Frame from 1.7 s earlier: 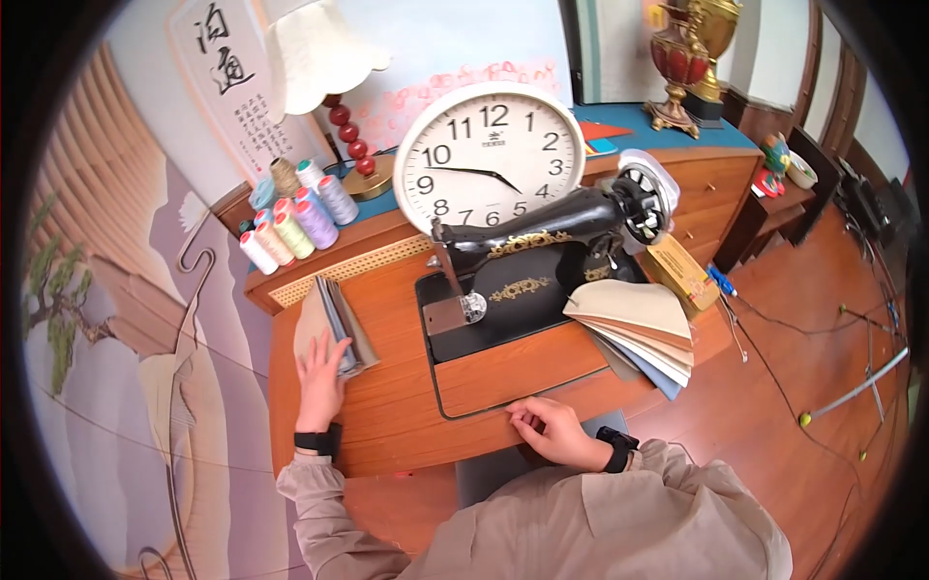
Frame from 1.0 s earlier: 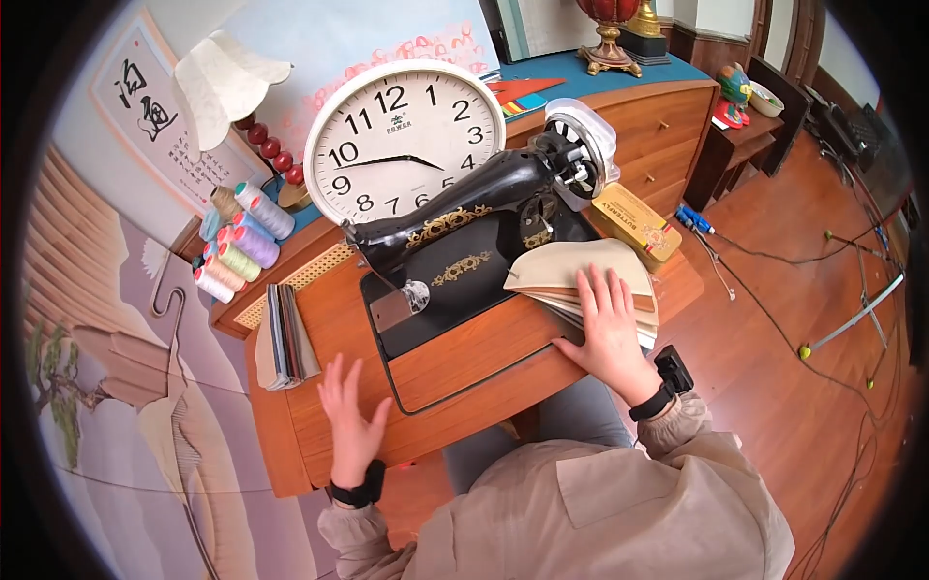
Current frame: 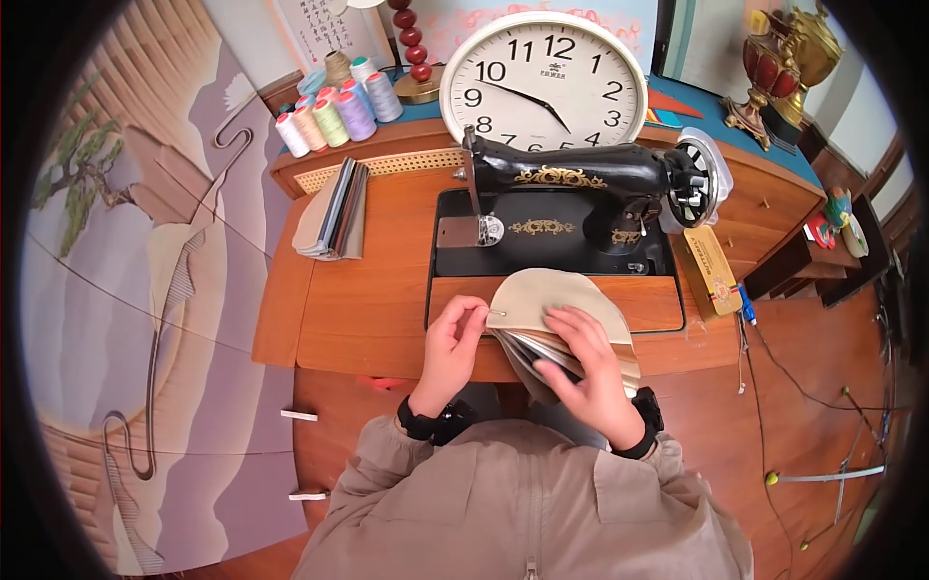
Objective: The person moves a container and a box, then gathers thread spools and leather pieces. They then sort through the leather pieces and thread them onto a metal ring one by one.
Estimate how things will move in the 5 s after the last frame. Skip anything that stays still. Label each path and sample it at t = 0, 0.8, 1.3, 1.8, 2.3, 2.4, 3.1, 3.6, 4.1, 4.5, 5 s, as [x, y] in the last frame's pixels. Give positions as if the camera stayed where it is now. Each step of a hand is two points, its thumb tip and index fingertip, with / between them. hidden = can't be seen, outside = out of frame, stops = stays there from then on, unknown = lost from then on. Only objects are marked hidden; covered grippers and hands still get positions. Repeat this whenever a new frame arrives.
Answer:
leather swatch bundle on a metal ring: [559, 319] [520, 323] [526, 321] [533, 322] [537, 320] [534, 320] [526, 324] [531, 328] [555, 341] [548, 341] [525, 334]
left hand: [482, 309]/[486, 306] [465, 330]/[463, 326] [466, 341]/[466, 331] [458, 340]/[462, 333] [455, 334]/[459, 327] [456, 336]/[460, 328] [459, 325]/[460, 320] [493, 321]/[492, 320] [509, 329]/[512, 344] [508, 334]/[505, 350] [449, 304]/[465, 329]
right hand: [546, 358]/[554, 317] [498, 341]/[489, 329] [480, 348]/[479, 339] [483, 339]/[483, 334] [482, 336]/[482, 331] [483, 337]/[482, 333] [497, 327]/[496, 323] [532, 331]/[533, 327] [531, 344]/[534, 341] [526, 345]/[529, 345] [532, 334]/[534, 336]

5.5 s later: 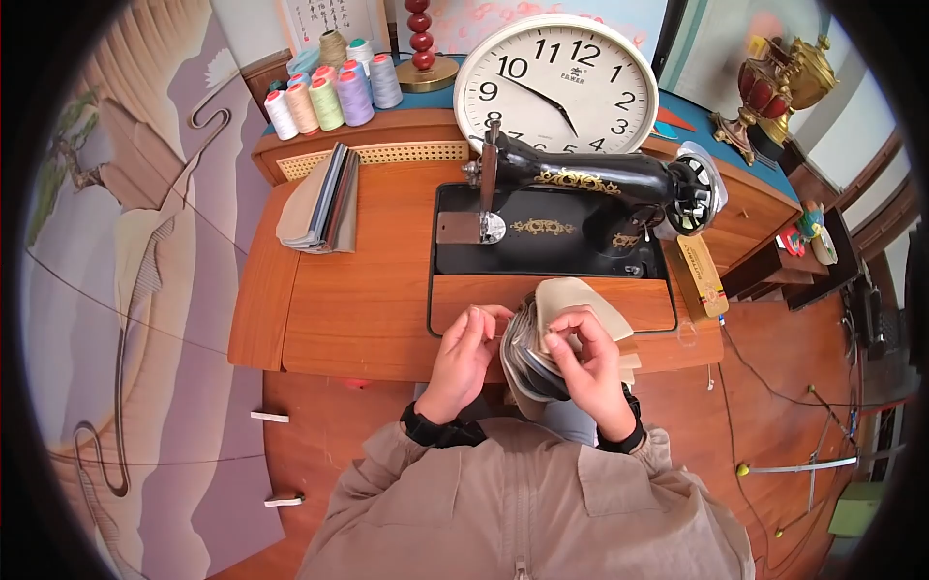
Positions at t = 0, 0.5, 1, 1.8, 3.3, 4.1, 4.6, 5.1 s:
leather swatch bundle on a metal ring: [559, 333] [558, 343] [555, 348] [522, 344] [534, 326] [498, 369] [465, 369] [472, 369]
beige and brown leather pieces: hidden hidden hidden hidden hidden [561, 352] [617, 251] [544, 277]
left hand: [471, 309]/[488, 335] [462, 304]/[502, 303] [483, 334]/[494, 301] [519, 353]/[483, 335] [532, 316]/[495, 282] [504, 354]/[499, 307] [439, 342]/[428, 303] [459, 334]/[440, 294]
right hand: [549, 339]/[555, 327] [563, 352]/[560, 323] [570, 340]/[564, 312] [547, 328]/[537, 298] [565, 303]/[568, 270] [518, 316]/[527, 298] [627, 249]/[634, 223] [499, 364]/[505, 335]

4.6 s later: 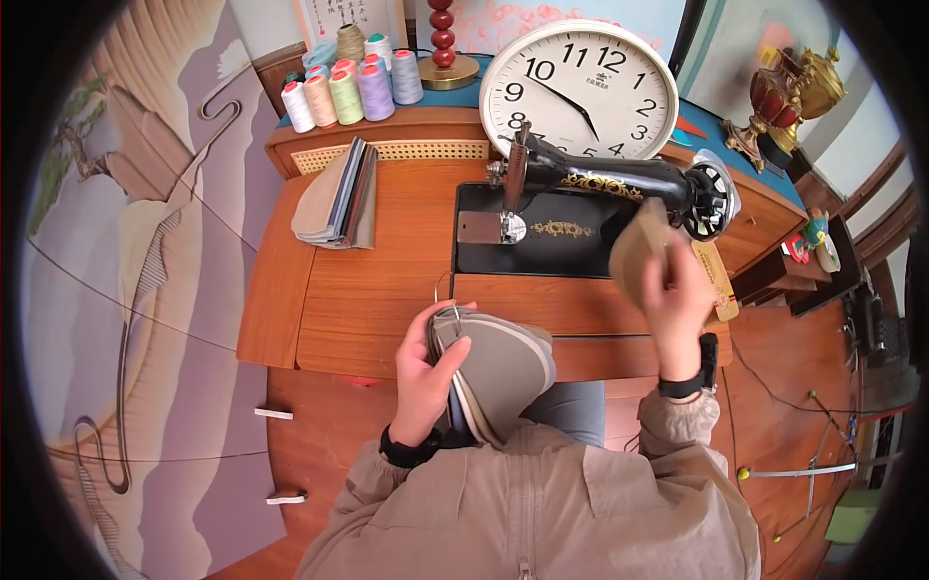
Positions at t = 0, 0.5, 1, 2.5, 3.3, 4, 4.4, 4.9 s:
leather swatch bundle on a metal ring: [493, 368] [501, 369] [527, 366] [517, 370] [532, 375] [529, 380] [510, 388] [481, 388]
beige and brown leather pieces: [639, 255] [561, 278] stops
gray and white leather pieces: hidden hidden hidden hidden [579, 365] [556, 372] [600, 398] [574, 400]
left hand: [468, 341]/[456, 302] [489, 333]/[470, 293] [533, 336]/[513, 284] [514, 370]/[507, 307] [528, 374]/[522, 304] [528, 381]/[532, 311] [514, 395]/[524, 324] [489, 394]/[491, 324]
right hand: [653, 253]/[661, 228] [529, 364]/[537, 335] [552, 362]/[551, 328] [548, 335]/[553, 318] [560, 345]/[558, 343] [556, 378]/[559, 363] [550, 377]/[539, 369] [522, 364]/[515, 363]

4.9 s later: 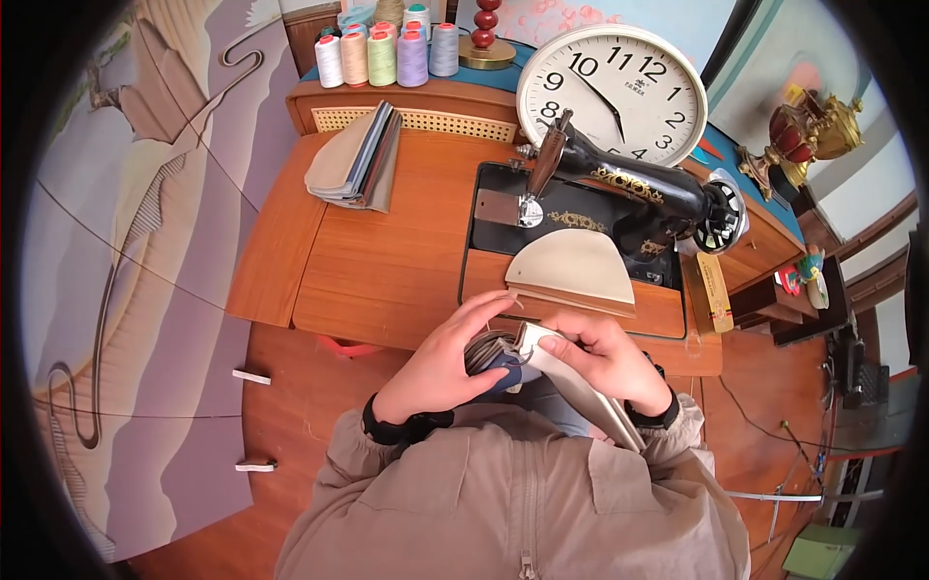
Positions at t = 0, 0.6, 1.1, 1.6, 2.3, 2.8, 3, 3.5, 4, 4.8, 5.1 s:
leather swatch bundle on a metal ring: [496, 362] [494, 371] [511, 360] [547, 341] [536, 345] [533, 348] [530, 349] [541, 358] [558, 351] [517, 350] [504, 347]
gray and white leather pieces: [581, 387] [609, 317] [567, 266] stops
blue leather pieces: hidden hidden hidden hidden [574, 321] [572, 307] [574, 306] [595, 321] [622, 328] [578, 319] [563, 324]
left hand: [502, 371]/[514, 299] [492, 374]/[496, 292] [503, 347]/[486, 265] [556, 308]/[528, 244] [532, 309]/[507, 235] [523, 330]/[531, 263] [521, 336]/[533, 267] [532, 353]/[556, 279] [541, 350]/[580, 277] [509, 344]/[532, 268] [501, 355]/[526, 279]
right hand: [542, 342]/[534, 341] [639, 271]/[639, 249] [554, 295]/[553, 280] [535, 359]/[577, 311] [563, 325]/[567, 309] [586, 304]/[582, 284] [585, 307]/[584, 285] [596, 336]/[588, 308] [610, 338]/[607, 315] [585, 333]/[578, 309] [567, 338]/[562, 311]

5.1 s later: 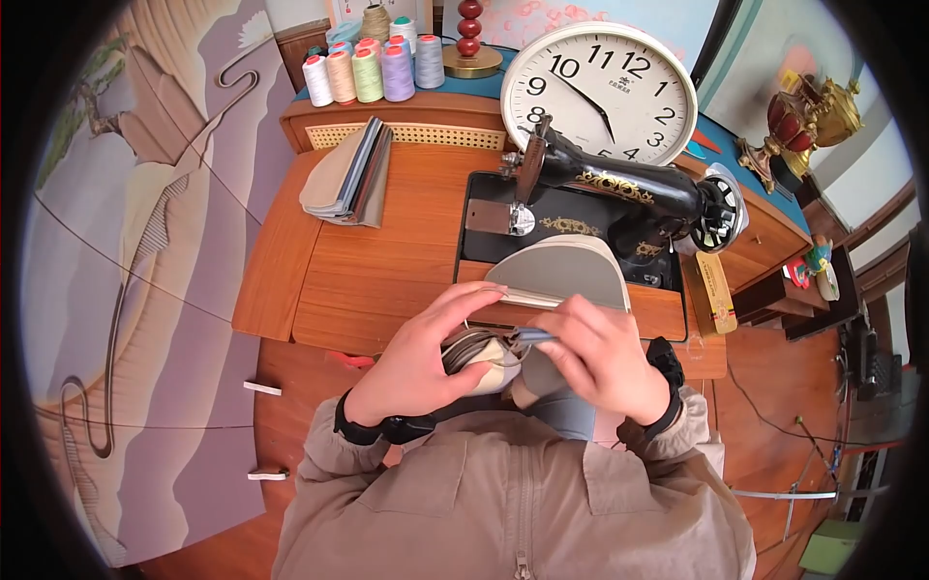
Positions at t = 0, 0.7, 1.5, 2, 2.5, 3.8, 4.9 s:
leather swatch bundle on a metal ring: [482, 360] [473, 366] [537, 385] [511, 356] [473, 378] [522, 352] [471, 341]
blue leather pieces: [537, 336] [569, 362] [594, 334] [654, 230] [555, 255] stops
gray leather piece: hidden hidden hidden [531, 318] hidden [625, 251] [587, 277]
left hand: [481, 367]/[503, 291] [470, 366]/[494, 289] [520, 380]/[558, 318] [498, 358]/[501, 278] [468, 378]/[487, 308] [515, 339]/[505, 265] [479, 331]/[431, 247]
right hand: [545, 349]/[538, 323] [565, 348]/[537, 339] [592, 331]/[584, 310] [662, 252]/[674, 225] [526, 390]/[498, 311] [582, 271]/[586, 252] [499, 357]/[498, 302]

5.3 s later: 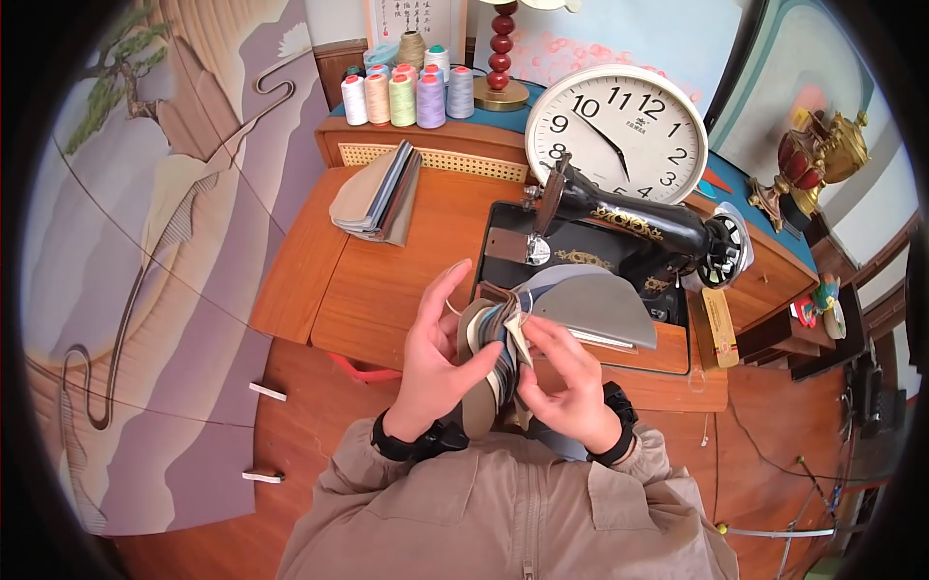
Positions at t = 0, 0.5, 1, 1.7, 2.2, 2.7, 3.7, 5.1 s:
leather swatch bundle on a metal ring: [492, 355] [529, 356] [551, 340] [522, 372] [491, 395] [479, 401] [535, 362] [518, 365]
cream and lavender leather pieces: hidden hidden [567, 345] [559, 364] [566, 414] [558, 438] [597, 316] [597, 316]
left hand: [499, 349]/[463, 265] [546, 359]/[512, 267] [554, 347]/[543, 271] [526, 376]/[545, 303] [489, 399]/[520, 332] [479, 417]/[514, 351] [542, 344]/[515, 279] [521, 355]/[495, 279]
right hand: [519, 369]/[525, 324] [553, 372]/[563, 335] [587, 356]/[591, 335] [586, 365]/[574, 342] [543, 384]/[533, 374] [524, 401]/[521, 397] [544, 396]/[567, 351] [542, 357]/[548, 328]

